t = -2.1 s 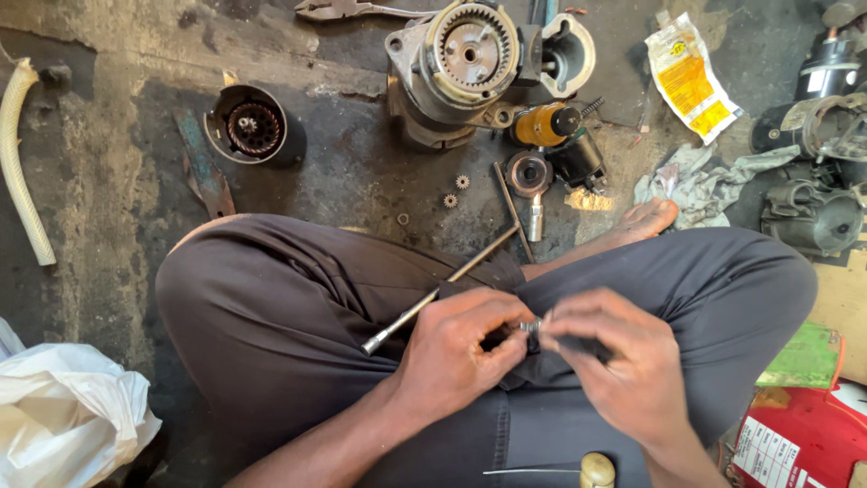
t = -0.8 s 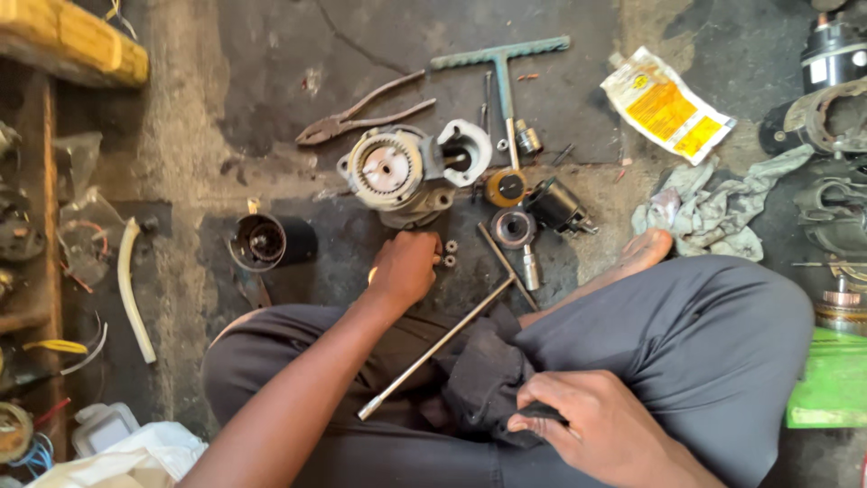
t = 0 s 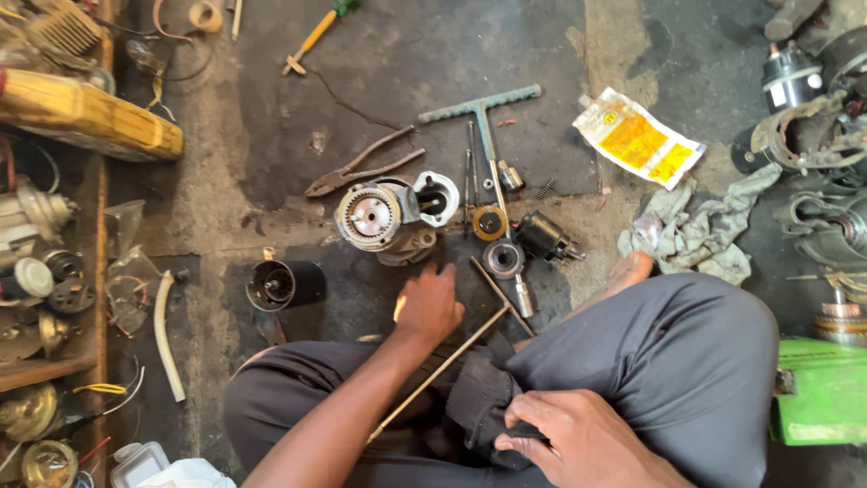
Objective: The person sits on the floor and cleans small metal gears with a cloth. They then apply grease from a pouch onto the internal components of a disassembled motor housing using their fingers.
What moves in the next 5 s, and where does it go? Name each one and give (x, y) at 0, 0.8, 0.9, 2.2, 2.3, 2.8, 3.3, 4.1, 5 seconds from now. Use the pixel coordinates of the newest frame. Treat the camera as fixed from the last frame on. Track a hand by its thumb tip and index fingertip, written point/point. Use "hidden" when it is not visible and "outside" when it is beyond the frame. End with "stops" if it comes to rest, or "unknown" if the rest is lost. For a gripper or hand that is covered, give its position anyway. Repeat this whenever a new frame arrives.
yellow and white grease pouch: (638, 140) (638, 140) (638, 140) (638, 140) (638, 140) (635, 146) (663, 137) (481, 373) (486, 368)
black cloth: (485, 400) (454, 428) (457, 425) (482, 374) (488, 367) (415, 463) stops
left hand: (456, 307)/(447, 277) (420, 294)/(427, 297) (397, 287)/(399, 283) (454, 411)/(444, 341) (472, 403)/(458, 350) (465, 376)/(448, 347) (488, 369)/(473, 308) (459, 359)/(468, 338) (460, 347)/(466, 330)
right hand: (507, 448)/(518, 425) (494, 481)/(498, 406) (492, 478)/(497, 407) (496, 413)/(484, 384) (527, 376)/(515, 362) (640, 164)/(675, 128) (686, 156)/(675, 141) (487, 360)/(488, 341) (483, 349)/(480, 343)

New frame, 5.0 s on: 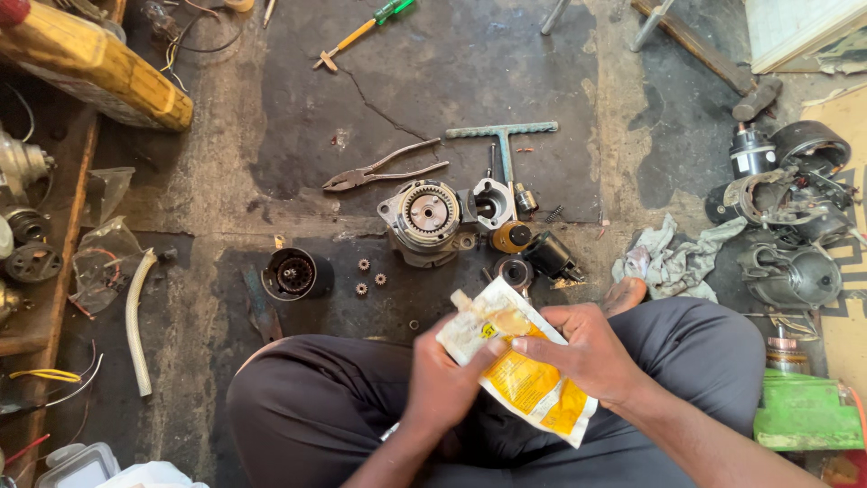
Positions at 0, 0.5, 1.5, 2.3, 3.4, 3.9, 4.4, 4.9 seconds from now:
yellow and white grease pouch: (520, 363) (531, 386) (497, 372) (471, 383) (465, 367) (456, 364) stops
left hand: (498, 342)/(499, 328) (494, 346)/(500, 338) (470, 326)/(479, 319) (462, 334)/(470, 328) (458, 328)/(467, 325) (448, 322)/(459, 315) (448, 322)/(460, 315) (442, 317)/(453, 311)
right hand: (520, 345)/(510, 341) (516, 361)/(507, 353) (512, 377)/(498, 323) (457, 254)/(441, 190) (436, 254)/(437, 187) (466, 268)/(446, 215) (444, 284)/(430, 222) (465, 296)/(448, 256)

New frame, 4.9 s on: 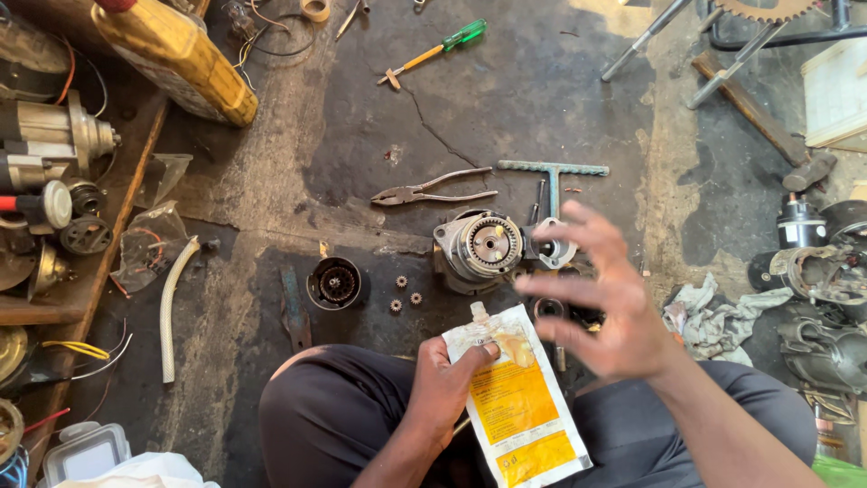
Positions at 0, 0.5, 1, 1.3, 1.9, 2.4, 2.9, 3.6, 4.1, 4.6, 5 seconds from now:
left hand: (493, 347)/(503, 342) (469, 335)/(478, 329) (474, 337)/(483, 333) (485, 345)/(495, 343) (490, 345)/(501, 342) (489, 343)/(499, 341) (489, 342)/(500, 337) (488, 341)/(500, 337) (483, 336)/(492, 330) stops
right hand: (535, 333)/(524, 290) (526, 391)/(497, 342) (543, 346)/(533, 290) (526, 307)/(516, 252) (515, 308)/(503, 256) (515, 300)/(514, 250) (513, 307)/(507, 256) (513, 303)/(516, 245) (538, 386)/(521, 329) (537, 403)/(520, 348) (575, 369)/(559, 308)

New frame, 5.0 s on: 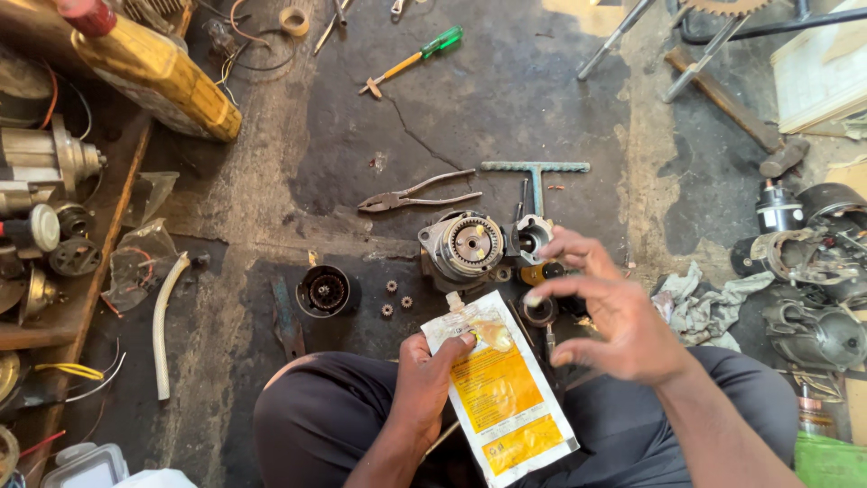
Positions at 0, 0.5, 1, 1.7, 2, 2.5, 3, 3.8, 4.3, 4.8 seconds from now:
right hand: (554, 364)/(536, 306) (503, 284)/(465, 241) (502, 293)/(463, 239) (486, 308)/(465, 239) (469, 320)/(464, 240) (470, 319)/(463, 243) (461, 311)/(462, 245) (455, 317)/(466, 237) (453, 312)/(464, 240) (454, 302)/(474, 243)

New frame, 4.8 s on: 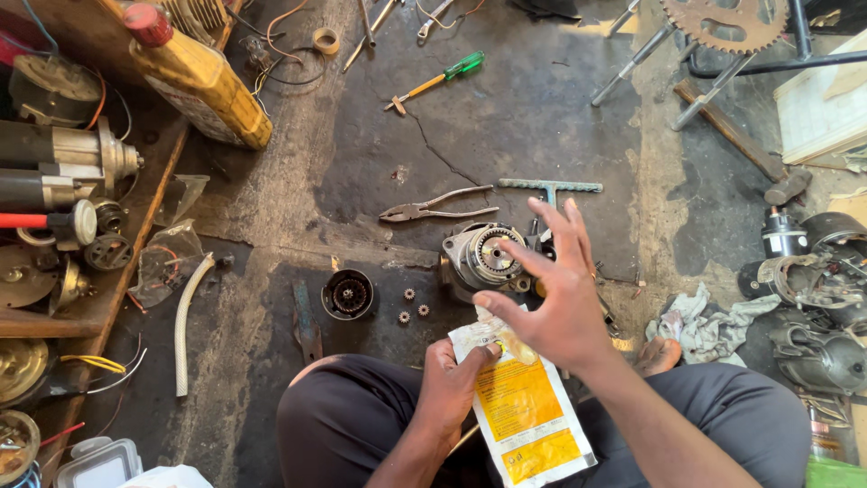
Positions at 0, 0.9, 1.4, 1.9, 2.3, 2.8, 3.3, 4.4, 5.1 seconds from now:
yellow and white grease pouch: (522, 400) (522, 398) (474, 369) (443, 351) (433, 344) (425, 343) (423, 345) (411, 351) (412, 352)
left hand: (495, 349)/(505, 344) (493, 350)/(505, 344) (445, 326)/(454, 318) (406, 314)/(414, 303) (386, 311)/(394, 297) (373, 312)/(380, 295) (373, 312)/(381, 296) (379, 314)/(385, 299) (384, 313)/(389, 303)
right hand: (480, 304)/(500, 248) (520, 314)/(517, 239) (520, 310)/(515, 245) (507, 336)/(521, 265) (484, 322)/(504, 251) (561, 289)/(507, 264) (535, 321)/(505, 275) (528, 285)/(565, 197) (495, 297)/(529, 189)

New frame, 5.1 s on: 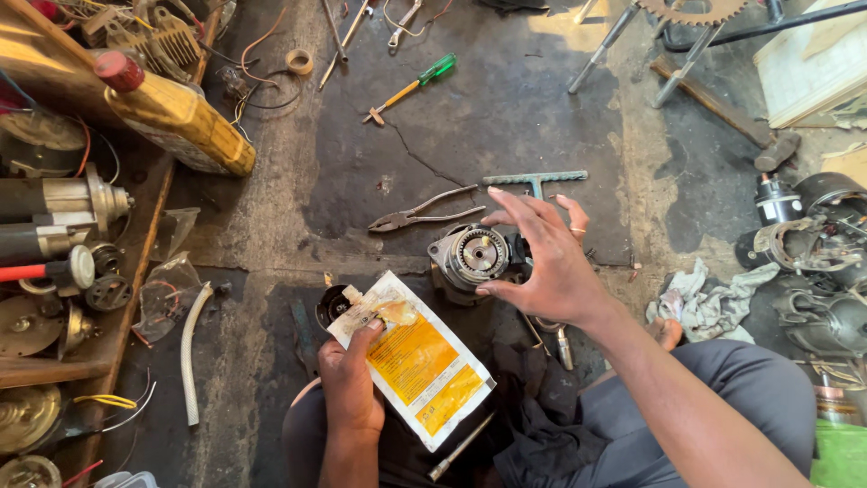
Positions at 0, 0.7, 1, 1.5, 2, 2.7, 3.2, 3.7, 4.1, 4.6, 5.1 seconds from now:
yellow and white grease pouch: (412, 359) (406, 355) (389, 354) (304, 347) (398, 335) (600, 331) (597, 339) stops
black cloth: (539, 420) (539, 420) (531, 421) (543, 433) (551, 442) (545, 445) (548, 454) stops
small metal washer: hidden hidden hidden (459, 363) (459, 363) (459, 363) (459, 363) hidden hidden hidden (481, 252)
left hand: (373, 324)/(378, 314) (370, 323)/(372, 308) (348, 327)/(349, 310) (265, 346)/(259, 320) (365, 317)/(363, 304) (624, 308)/(613, 285) (505, 332)/(520, 307) (295, 277)/(301, 267) (314, 270)/(322, 264) (377, 269)/(383, 261) (376, 268)/(382, 260)
right hand: (477, 297)/(495, 187) (550, 421)/(525, 361) (532, 453)/(537, 444) (576, 481)/(529, 450) (570, 450)/(564, 430) (586, 466)/(563, 452) (508, 384)/(502, 378) (470, 368)/(466, 364) (462, 374)/(459, 367) (528, 272)/(522, 261) (506, 262)/(489, 251)

